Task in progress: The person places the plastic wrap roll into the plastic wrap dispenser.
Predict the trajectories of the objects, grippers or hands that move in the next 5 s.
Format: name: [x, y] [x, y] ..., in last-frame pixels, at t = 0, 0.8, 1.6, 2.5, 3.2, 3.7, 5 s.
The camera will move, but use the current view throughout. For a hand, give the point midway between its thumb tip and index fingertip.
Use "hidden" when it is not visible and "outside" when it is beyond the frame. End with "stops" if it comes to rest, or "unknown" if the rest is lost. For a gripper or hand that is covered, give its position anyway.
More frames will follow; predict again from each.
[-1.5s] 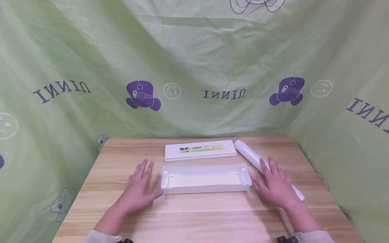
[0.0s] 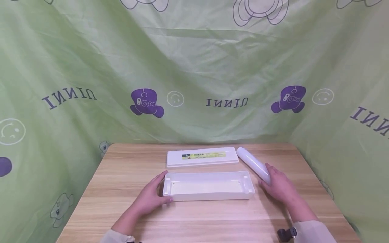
plastic wrap roll: [267, 175] [267, 175] [268, 172] [266, 170] [265, 171] [263, 169] [256, 169]
right hand: [265, 173] [266, 172] [267, 170] [266, 167] [266, 169] [263, 169] [255, 168]

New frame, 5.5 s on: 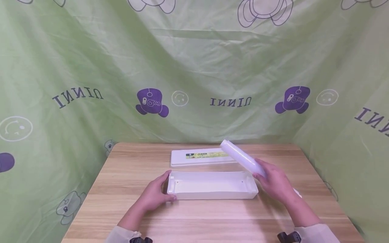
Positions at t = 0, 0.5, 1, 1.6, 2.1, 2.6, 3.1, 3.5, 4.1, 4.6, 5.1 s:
plastic wrap roll: [258, 168] [256, 168] [253, 170] [247, 171] [242, 172] [238, 172] [234, 173] [232, 175] [227, 176] [224, 177] [220, 177]
right hand: [256, 167] [255, 168] [250, 169] [244, 171] [240, 171] [236, 172] [231, 174] [229, 175] [223, 177] [220, 177] [216, 179]

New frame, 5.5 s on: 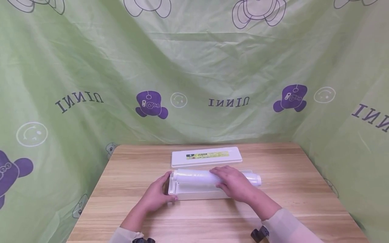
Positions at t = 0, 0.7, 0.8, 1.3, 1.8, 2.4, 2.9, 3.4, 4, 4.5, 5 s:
right hand: [213, 179] [211, 180] [210, 180] [209, 182] [209, 182] [209, 183] [210, 184] [212, 182] [217, 181] [222, 182] [226, 182]

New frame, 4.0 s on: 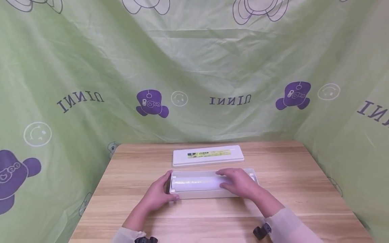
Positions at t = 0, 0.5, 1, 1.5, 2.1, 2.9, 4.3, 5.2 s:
right hand: [219, 181] [224, 181] [227, 181] [229, 180] [232, 182] [238, 181] [244, 180] [248, 179]

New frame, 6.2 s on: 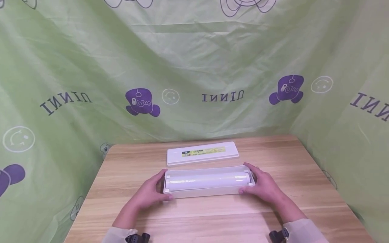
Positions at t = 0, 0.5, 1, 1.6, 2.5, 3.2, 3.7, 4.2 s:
left hand: [169, 183] [168, 177] [165, 168] [164, 161] [170, 154] [173, 155] stops

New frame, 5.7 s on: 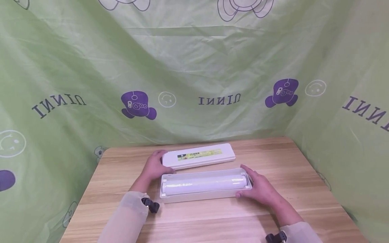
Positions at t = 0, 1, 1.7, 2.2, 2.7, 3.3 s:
white dispenser lid with green label: [199, 155] [199, 153] [201, 155] [203, 160] [204, 162] [204, 166]
left hand: [170, 162] [169, 161] [168, 162] [168, 165] [168, 166] [169, 171]
right hand: [240, 180] [240, 163] [237, 156] [236, 157] [235, 161] [237, 164]

